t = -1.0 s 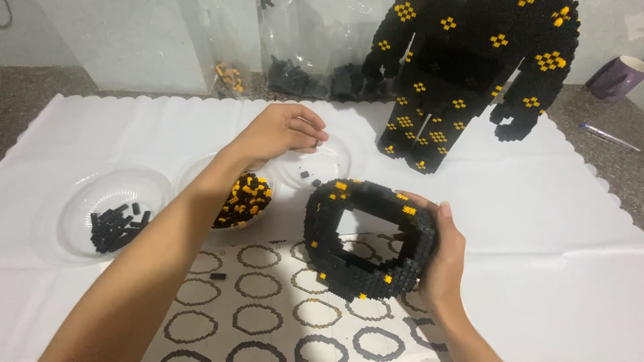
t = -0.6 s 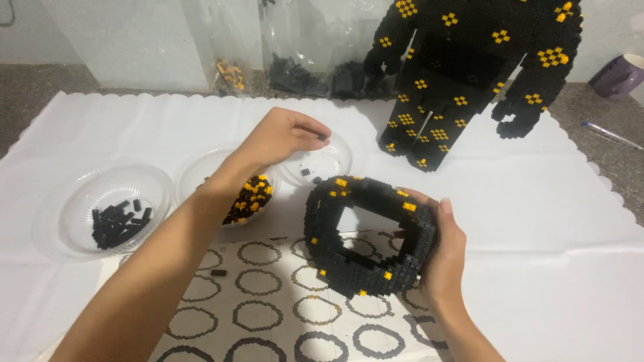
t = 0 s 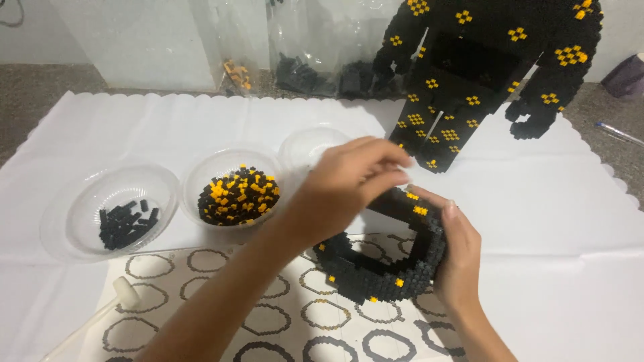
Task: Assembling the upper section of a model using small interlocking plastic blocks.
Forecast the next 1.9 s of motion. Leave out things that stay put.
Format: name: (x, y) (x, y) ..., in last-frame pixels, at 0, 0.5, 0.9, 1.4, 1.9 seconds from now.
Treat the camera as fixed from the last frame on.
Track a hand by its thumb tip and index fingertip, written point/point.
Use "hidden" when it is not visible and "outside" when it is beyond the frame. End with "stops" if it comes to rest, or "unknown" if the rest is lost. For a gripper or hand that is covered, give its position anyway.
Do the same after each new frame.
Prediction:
small black plastic block: (387, 165) (453, 197) (459, 203) stops
left hand: (402, 174)/(409, 172) (451, 190)/(455, 194) (454, 199)/(458, 198) (455, 199)/(457, 202) (354, 127)/(362, 127)
right hand: (449, 202)/(411, 192) (448, 204)/(428, 218) (451, 210)/(433, 225) (455, 209)/(431, 206) (459, 207)/(430, 207)

